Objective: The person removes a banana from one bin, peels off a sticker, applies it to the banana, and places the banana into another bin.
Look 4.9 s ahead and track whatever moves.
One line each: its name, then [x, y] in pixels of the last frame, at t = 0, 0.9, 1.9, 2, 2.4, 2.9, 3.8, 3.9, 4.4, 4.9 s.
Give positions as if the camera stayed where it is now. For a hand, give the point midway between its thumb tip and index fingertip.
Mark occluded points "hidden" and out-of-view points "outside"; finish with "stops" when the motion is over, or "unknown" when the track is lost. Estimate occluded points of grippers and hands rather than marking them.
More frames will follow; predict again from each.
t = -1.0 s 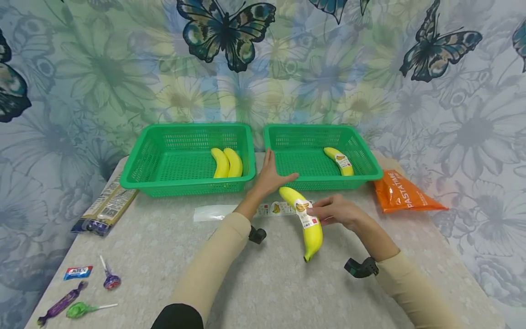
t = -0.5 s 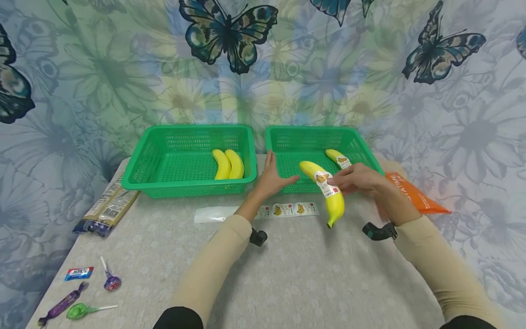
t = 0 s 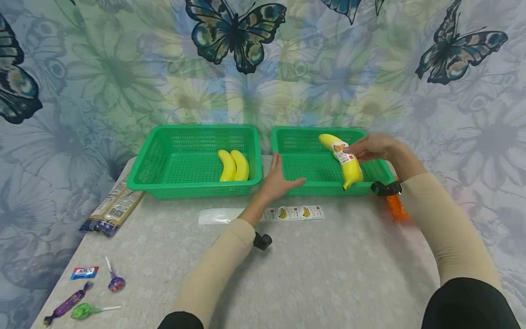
yellow banana with sticker: [347, 159] [343, 165] [337, 167] stops
right hand: [338, 151] [336, 162] [336, 164] [334, 163] [331, 164] [329, 168] [330, 165] [330, 164] [333, 154] [331, 161]

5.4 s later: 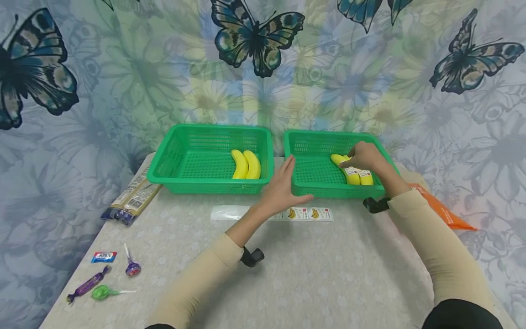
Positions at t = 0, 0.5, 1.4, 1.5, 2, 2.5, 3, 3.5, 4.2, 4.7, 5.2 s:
left hand: [295, 175] [242, 176] [160, 160] stops
right hand: [336, 163] [317, 170] [300, 183] [299, 183] [292, 183] [274, 170] [251, 154] [237, 148] [233, 153] [230, 161] [228, 164]

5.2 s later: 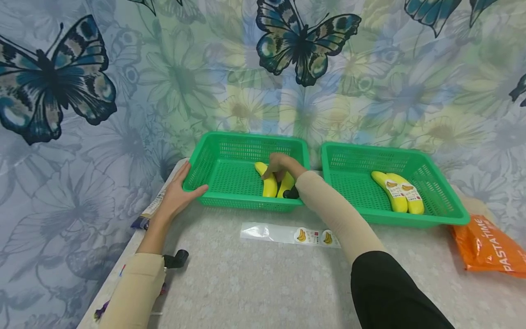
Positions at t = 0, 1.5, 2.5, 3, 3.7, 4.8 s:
yellow banana: [270, 181] [284, 168] [320, 219] [331, 268] [337, 291] [337, 290]
right hand: [260, 175] [276, 158] [304, 204] [316, 246] [322, 271] [324, 269]

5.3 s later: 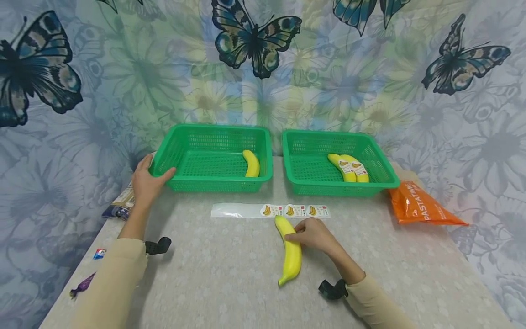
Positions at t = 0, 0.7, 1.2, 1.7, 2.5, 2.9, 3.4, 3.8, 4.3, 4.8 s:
left hand: [156, 160] [238, 203] [260, 222] [255, 224] stops
right hand: [282, 237] [282, 237] [282, 237] [281, 237] [281, 237] [283, 232] [272, 210] [264, 207] stops

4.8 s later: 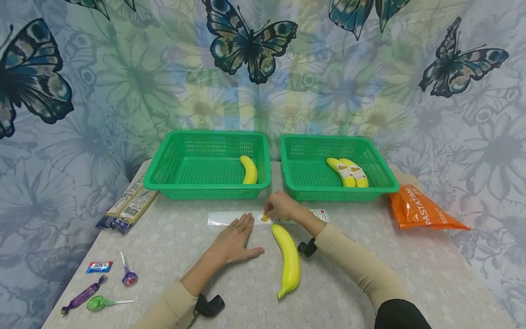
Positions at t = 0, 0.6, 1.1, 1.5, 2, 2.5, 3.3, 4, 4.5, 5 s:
white banana label sticker: [269, 217] [271, 216] [278, 214] [282, 213] [289, 222] [290, 241] [290, 248] stops
right hand: [260, 214] [263, 211] [271, 207] [275, 205] [284, 213] [284, 235] [284, 242] [282, 241] stops

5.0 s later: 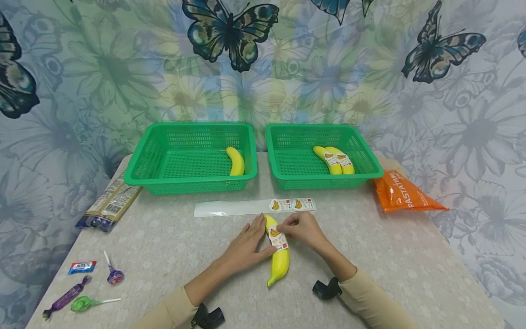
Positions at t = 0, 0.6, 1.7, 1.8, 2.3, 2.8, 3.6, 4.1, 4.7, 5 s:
right hand: [273, 229] [275, 232] [275, 233] [275, 233] [275, 234] [275, 234] [274, 240] stops

